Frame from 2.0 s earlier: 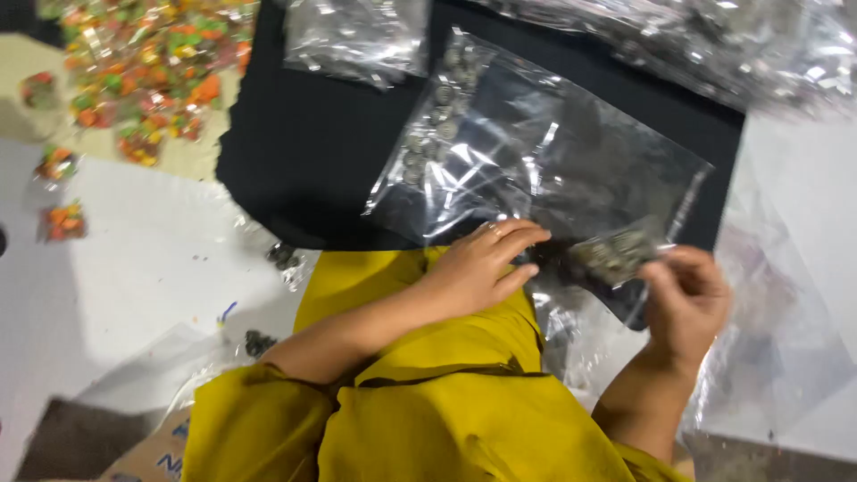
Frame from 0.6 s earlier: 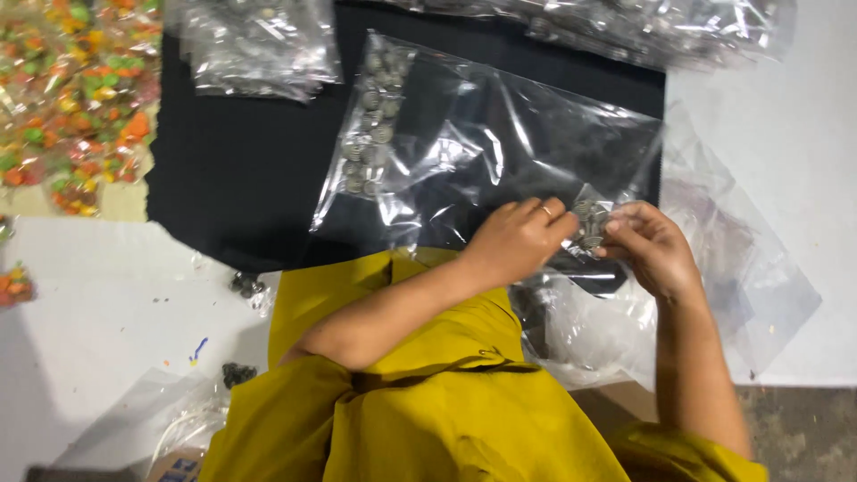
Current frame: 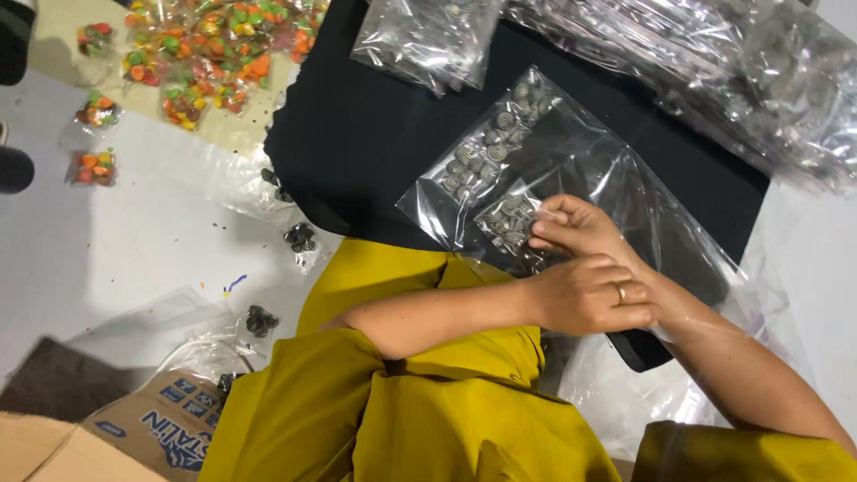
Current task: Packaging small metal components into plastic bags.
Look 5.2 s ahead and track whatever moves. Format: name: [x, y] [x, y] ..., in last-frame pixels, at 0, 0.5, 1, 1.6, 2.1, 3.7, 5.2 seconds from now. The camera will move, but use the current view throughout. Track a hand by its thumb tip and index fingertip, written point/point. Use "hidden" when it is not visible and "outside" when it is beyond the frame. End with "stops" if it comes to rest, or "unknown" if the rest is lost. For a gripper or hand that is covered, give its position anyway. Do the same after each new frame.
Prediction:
large clear plastic bag: [576, 214] [558, 213] [547, 197] [539, 198] [560, 206] [573, 192] [573, 192]
small packet of spiral metal pieces: [509, 221] [446, 215] [451, 210] [431, 212] [424, 195] [433, 199] [433, 199]
small packet of spiral metal pieces: hidden hidden hidden hidden hidden [233, 140] [288, 228]
left hand: [651, 319]/[649, 313] [636, 325]/[636, 319] [623, 307]/[620, 302] [596, 306]/[612, 281] [429, 212]/[424, 177] [283, 173]/[265, 149] [273, 228]/[270, 223]
right hand: [537, 227]/[537, 215] [473, 226]/[457, 196] [493, 214]/[477, 188] [486, 226]/[452, 207] [458, 185]/[452, 166] [653, 282]/[650, 259] [410, 290]/[400, 270]

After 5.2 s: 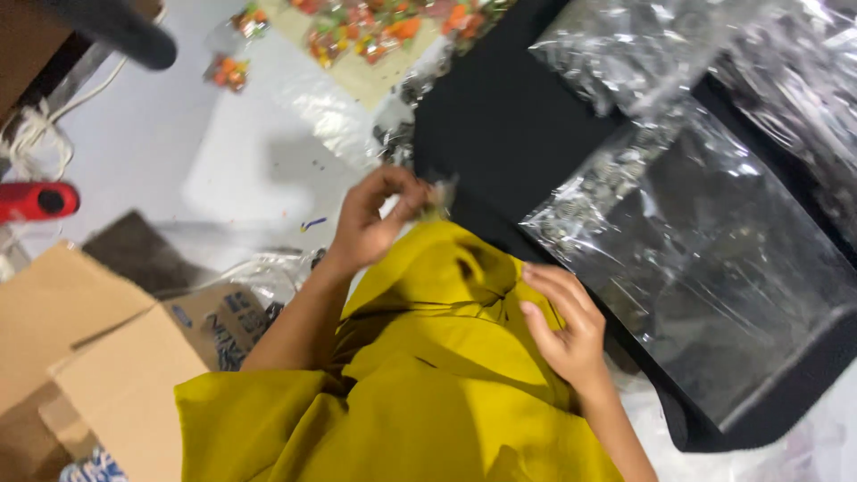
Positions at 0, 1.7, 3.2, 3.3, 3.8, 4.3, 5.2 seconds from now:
small packet of spiral metal pieces: [433, 198] [561, 257] [592, 261] [591, 266] [588, 264] [586, 273] [636, 307]
left hand: [418, 194]/[416, 188] [548, 267]/[569, 240] [594, 266]/[594, 254] [593, 267]/[594, 256] [583, 249]/[585, 243] [565, 244]/[584, 239] [629, 315]/[638, 293]

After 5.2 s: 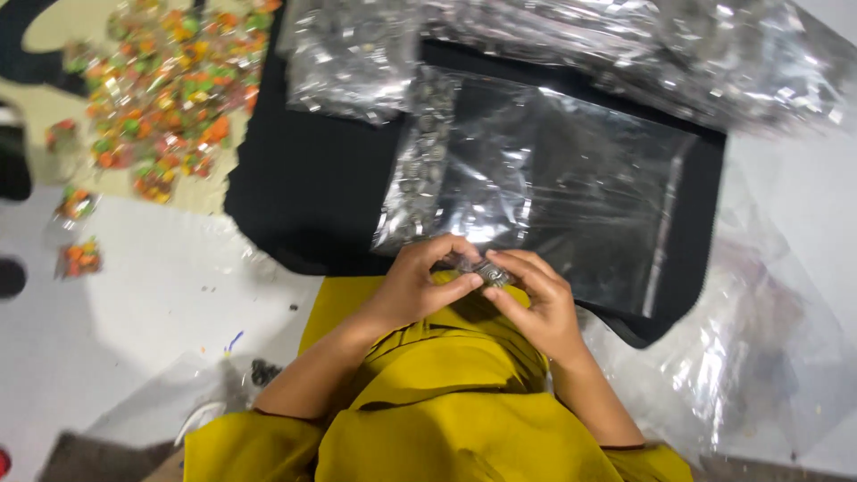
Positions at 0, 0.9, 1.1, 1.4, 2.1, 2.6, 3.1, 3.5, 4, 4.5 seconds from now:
small packet of spiral metal pieces: [485, 272] [708, 254] [698, 247] [662, 242] [578, 203] [495, 136] [482, 115] [480, 96] [469, 95] [469, 95]
small packet of spiral metal pieces: hidden hidden hidden hidden hidden hidden hidden hidden [191, 254] [243, 230]
left hand: [484, 281]/[481, 258] [613, 257]/[613, 246] [612, 245]/[613, 247] [629, 246]/[627, 244] [625, 249]/[633, 252] [641, 236]/[647, 239] [633, 232]/[635, 239] [637, 233]/[635, 230] [342, 229]/[339, 214] [238, 250]/[224, 249]
right hand: [488, 293]/[495, 257] [717, 259]/[747, 239] [704, 255]/[731, 234] [666, 242]/[684, 218] [607, 247]/[595, 216] [520, 183]/[509, 148] [496, 162]/[482, 131] [494, 155]/[475, 119] [650, 208]/[639, 177] [531, 242]/[519, 221]

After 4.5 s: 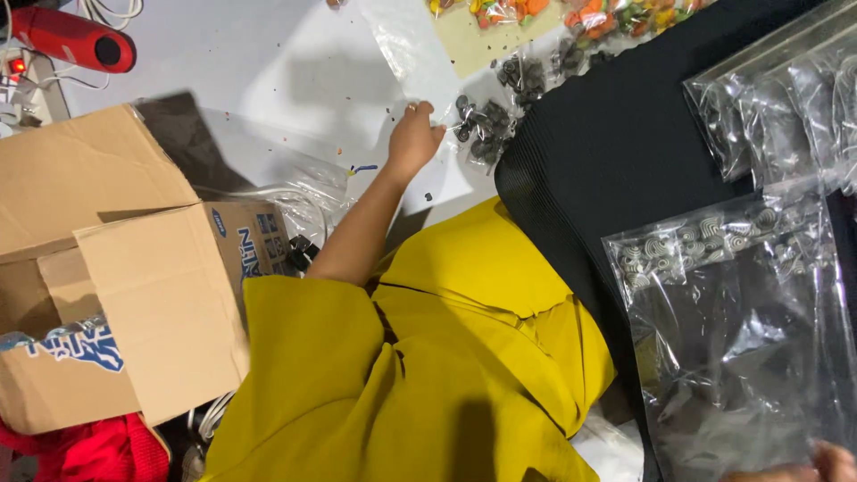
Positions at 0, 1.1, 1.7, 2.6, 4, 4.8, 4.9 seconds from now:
small packet of spiral metal pieces: [467, 118] [543, 179] [686, 362] [656, 343] [669, 363] [678, 389] [683, 391]
left hand: [442, 125]/[431, 112] [517, 158]/[514, 140] [644, 305]/[667, 268] [628, 353]/[653, 320] [646, 339]/[656, 335] [640, 380]/[681, 367] [643, 388]/[672, 372]
right hand: [776, 445]/[800, 428] [608, 350]/[623, 338] [617, 362]/[689, 324] [633, 354]/[658, 342] [641, 350]/[652, 347] [635, 365]/[639, 366] [631, 366]/[636, 363]

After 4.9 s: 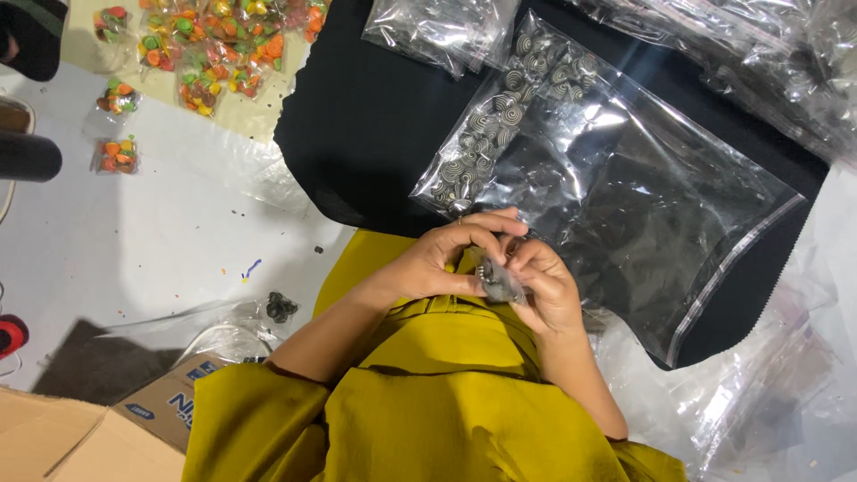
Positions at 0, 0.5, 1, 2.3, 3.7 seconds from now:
large clear plastic bag: [609, 185] [609, 185] [589, 182] [606, 185] [585, 186]
small packet of spiral metal pieces: [498, 280] [569, 262] [798, 310] [667, 241] [502, 145]
left hand: [494, 294]/[505, 263] [558, 285]/[563, 248] [665, 286]/[671, 273] [677, 305]/[686, 310] [416, 226]/[426, 213]
right hand: [513, 271]/[516, 266] [561, 282]/[577, 251] [790, 314]/[816, 311] [668, 288]/[655, 253] unknown

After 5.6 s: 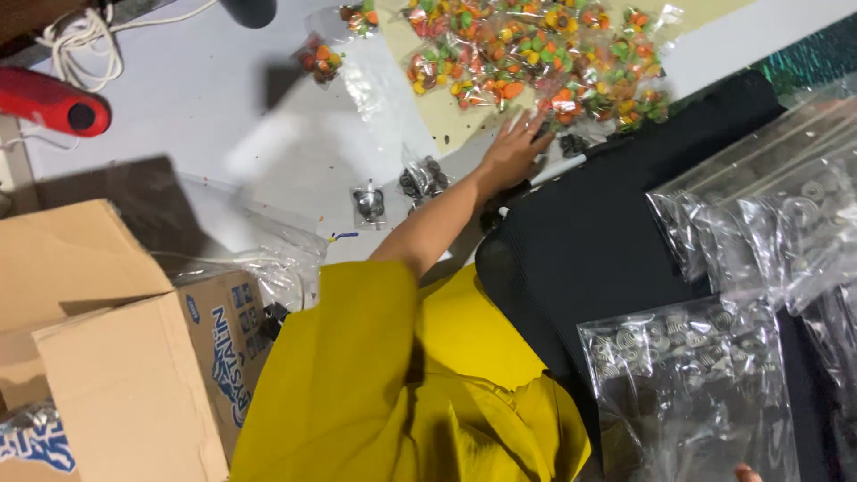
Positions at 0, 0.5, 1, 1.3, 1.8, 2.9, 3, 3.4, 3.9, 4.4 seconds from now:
large clear plastic bag: [696, 408] [696, 408] [696, 408] [696, 408] [696, 408] [696, 408] [696, 408] [696, 408] [702, 414] [737, 450]
small packet of spiral metal pieces: hidden hidden [437, 172] [443, 170] [448, 169] [652, 452] [667, 475] outside outside outside
small packet of dark metal pieces: [422, 181] [416, 177] [413, 230] stops
left hand: [537, 167]/[554, 134] [469, 181]/[474, 168] [426, 167]/[427, 144] [421, 168]/[431, 144] [431, 167]/[441, 157] outside/[649, 439] outside/[671, 471] outside outside outside

